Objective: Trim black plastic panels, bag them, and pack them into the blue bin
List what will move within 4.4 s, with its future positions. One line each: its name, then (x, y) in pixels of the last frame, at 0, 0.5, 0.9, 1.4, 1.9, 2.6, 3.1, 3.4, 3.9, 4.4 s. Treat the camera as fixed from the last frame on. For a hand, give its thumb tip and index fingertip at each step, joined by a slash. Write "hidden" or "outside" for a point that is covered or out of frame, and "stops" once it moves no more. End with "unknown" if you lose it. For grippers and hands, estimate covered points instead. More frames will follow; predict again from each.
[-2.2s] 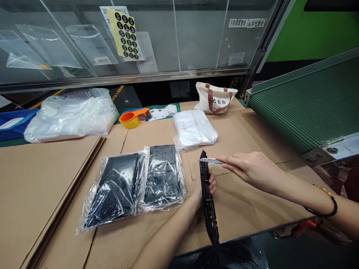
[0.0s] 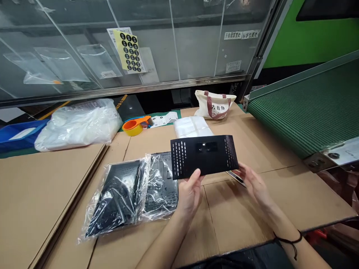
black perforated plastic panel: (204, 156) (226, 168) (230, 166) (215, 174) (215, 173) (250, 160) (232, 156) (218, 157) (215, 159) (217, 173)
clear plastic bag: hidden hidden hidden hidden hidden (197, 133) (194, 134) (195, 135) (193, 137) (188, 144)
left hand: (199, 168)/(194, 159) (193, 175)/(185, 160) (204, 183)/(189, 158) (185, 168)/(183, 153) (185, 167)/(177, 153) (200, 141)/(202, 144) (196, 143)/(192, 146) (195, 143)/(192, 143) (188, 132)/(189, 134) (189, 139)/(187, 140)
right hand: (244, 168)/(231, 163) (259, 160)/(243, 162) (268, 157)/(245, 157) (251, 178)/(238, 165) (253, 184)/(237, 177) (260, 186)/(255, 182) (244, 176)/(238, 172) (229, 172)/(225, 173) (226, 175)/(221, 176) (236, 186)/(232, 186)

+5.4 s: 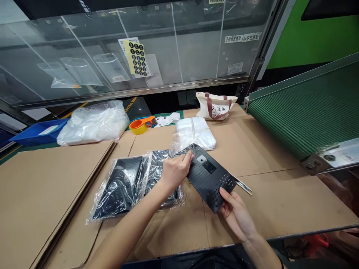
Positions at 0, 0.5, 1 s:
black perforated plastic panel: (206, 176) (195, 183) (197, 162)
clear plastic bag: (185, 152) (181, 162) (195, 161)
left hand: (192, 156)/(192, 155) (201, 168)/(202, 159) (200, 199)/(207, 183)
right hand: (219, 190)/(215, 187) (209, 197)/(207, 194) unknown

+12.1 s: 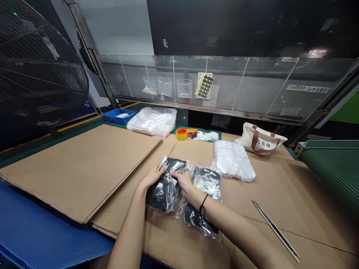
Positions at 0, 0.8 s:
stack of bagged black panels: (167, 185) (156, 186)
left hand: (170, 165)/(167, 167) (148, 195)/(139, 167)
right hand: (169, 171)/(172, 170) (161, 206)/(174, 163)

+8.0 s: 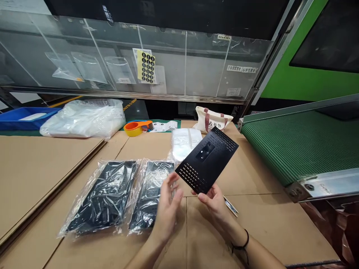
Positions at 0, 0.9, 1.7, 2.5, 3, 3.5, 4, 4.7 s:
black perforated plastic panel: (206, 161) (210, 173) (204, 171) (206, 174) (203, 171) (223, 156) (226, 156) (214, 165)
left hand: (183, 182)/(181, 172) (178, 177)/(175, 164) (177, 178)/(171, 163) (179, 182)/(170, 165) (172, 178)/(165, 158) (182, 155)/(187, 155) (183, 160)/(186, 161) (187, 152)/(186, 154)
right hand: (197, 196)/(198, 182) (233, 166)/(225, 166) (236, 170)/(221, 170) (232, 176)/(239, 168) (227, 175)/(220, 172) (229, 175)/(228, 173) (231, 175)/(230, 174) (225, 182)/(222, 180)

